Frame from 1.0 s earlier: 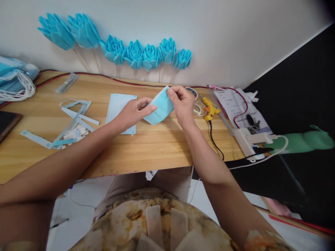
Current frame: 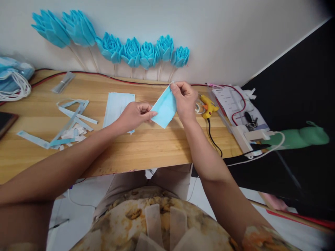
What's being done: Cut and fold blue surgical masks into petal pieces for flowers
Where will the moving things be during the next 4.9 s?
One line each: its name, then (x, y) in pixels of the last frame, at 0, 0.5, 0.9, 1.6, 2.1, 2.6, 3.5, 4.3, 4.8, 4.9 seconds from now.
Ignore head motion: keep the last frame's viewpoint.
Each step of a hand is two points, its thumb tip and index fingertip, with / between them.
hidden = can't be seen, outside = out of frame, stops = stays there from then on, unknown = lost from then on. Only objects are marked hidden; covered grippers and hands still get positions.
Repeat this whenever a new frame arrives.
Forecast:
light blue mask sheet: (164, 108) (167, 109) (158, 107) (158, 111) (165, 106) (154, 107) (165, 105) (148, 116) (147, 113) (150, 107)
left hand: (158, 114)/(150, 119) (161, 123)/(150, 127) (149, 97)/(150, 100) (155, 112)/(146, 115) (157, 116)/(149, 118) (151, 99)/(152, 96) (154, 113)/(147, 116) (156, 112)/(148, 115) (154, 108)/(148, 111) (155, 113)/(148, 115)
right hand: (173, 81)/(170, 89) (172, 82)/(170, 90) (165, 86)/(164, 93) (164, 86)/(163, 94) (176, 81)/(172, 88) (163, 88)/(161, 95) (175, 81)/(172, 88) (150, 97)/(151, 104) (151, 96)/(153, 104) (157, 92)/(157, 100)

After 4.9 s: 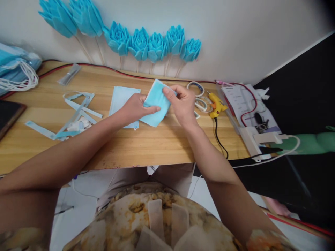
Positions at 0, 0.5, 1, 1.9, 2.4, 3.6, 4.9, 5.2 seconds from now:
light blue mask sheet: (156, 103) (163, 95) (160, 82) (151, 86) (165, 79) (161, 90) stops
left hand: (161, 109)/(153, 111) (159, 113)/(150, 115) (151, 89)/(147, 92) (152, 87)/(167, 92) (150, 86)/(153, 94) (150, 88)/(143, 98) (150, 86)/(143, 90) (151, 89)/(143, 92)
right hand: (164, 87)/(163, 96) (177, 78)/(172, 88) (179, 76)/(176, 87) (168, 84)/(165, 92) (184, 74)/(181, 84) (177, 81)/(177, 89) (175, 80)/(177, 97) (181, 78)/(182, 96)

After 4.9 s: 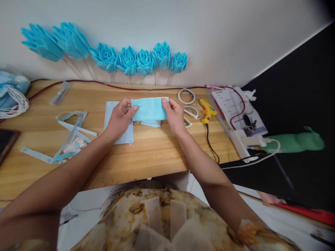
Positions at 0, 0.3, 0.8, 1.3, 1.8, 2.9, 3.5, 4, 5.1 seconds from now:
light blue mask sheet: (150, 109) (151, 109) (152, 110) (152, 113) (153, 112) (142, 133) (154, 121) (146, 132) (131, 110)
left hand: (140, 105)/(135, 107) (142, 108)/(134, 109) (142, 111)/(138, 109) (142, 113)/(139, 116) (141, 110)/(140, 113) (150, 126)/(147, 126) (149, 133)/(143, 132) (150, 126)/(151, 121) (132, 96)/(129, 106)
right hand: (164, 97)/(168, 110) (169, 96)/(173, 110) (166, 98)/(167, 108) (165, 98)/(167, 108) (166, 97)/(168, 107) (144, 117)/(150, 123) (160, 104)/(163, 111) (147, 115)/(152, 120) (135, 127)/(146, 131)

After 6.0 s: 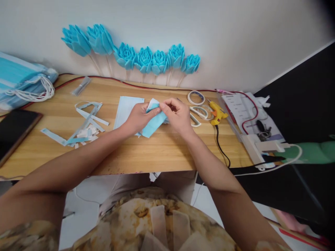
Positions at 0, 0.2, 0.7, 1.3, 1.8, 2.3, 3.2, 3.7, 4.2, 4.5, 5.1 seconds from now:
light blue mask sheet: (153, 120) (153, 119) (144, 102) (145, 100) (148, 108) (151, 112) (150, 110) (138, 95) (126, 82) (121, 87) (115, 87)
white-handled scissors: (195, 114) (195, 114) (195, 114) (195, 114) (195, 114) (195, 114) (195, 114) (191, 109) (193, 80) (164, 89) (148, 114)
left hand: (164, 108)/(155, 116) (167, 113)/(158, 117) (153, 93)/(148, 98) (152, 94)/(147, 97) (156, 98)/(149, 105) (161, 103)/(154, 108) (162, 107)/(155, 106) (144, 87)/(139, 90) (128, 66)/(130, 82) (124, 73)/(122, 84) (114, 73)/(116, 83)
right hand: (159, 103)/(159, 108) (161, 102)/(160, 109) (155, 105)/(154, 107) (149, 114)/(153, 116) (159, 101)/(157, 115) (159, 102)/(162, 113) (183, 90)/(181, 99) (190, 115)/(191, 108) (190, 96)/(176, 97) (174, 100)/(154, 110) (158, 116)/(144, 126)

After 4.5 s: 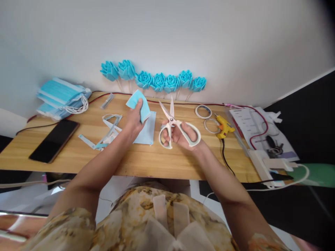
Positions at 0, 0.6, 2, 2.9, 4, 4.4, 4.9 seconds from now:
light blue mask sheet: (140, 105) (135, 105) (147, 105) (148, 105) (148, 106) (147, 105) (145, 104)
white-handled scissors: (174, 125) (164, 135) (168, 131) (169, 130) (171, 129) (171, 129) (168, 129)
left hand: (143, 95)/(140, 102) (136, 96)/(135, 101) (156, 112)/(151, 106) (157, 115)/(152, 107) (158, 116)/(151, 106) (157, 115)/(151, 107) (155, 111)/(150, 105)
right hand: (182, 120)/(165, 126) (168, 132)/(156, 137) (170, 128)/(160, 131) (171, 128)/(161, 130) (173, 124)/(161, 127) (174, 125)/(161, 128) (172, 127)/(160, 130)

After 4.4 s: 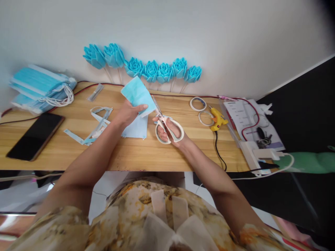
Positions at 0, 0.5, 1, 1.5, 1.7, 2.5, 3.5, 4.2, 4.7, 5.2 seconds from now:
light blue mask sheet: (138, 96) (136, 95) (132, 93) (134, 94) (138, 97) (140, 99) (138, 98) (136, 97) (142, 102) (145, 105)
left hand: (149, 107)/(143, 98) (147, 102)/(141, 96) (144, 99)/(138, 94) (144, 100)/(139, 94) (148, 104)/(144, 97) (149, 106)/(144, 100) (145, 99)/(142, 95) (145, 100)/(140, 95) (151, 106)/(146, 100) (153, 109)/(147, 102)

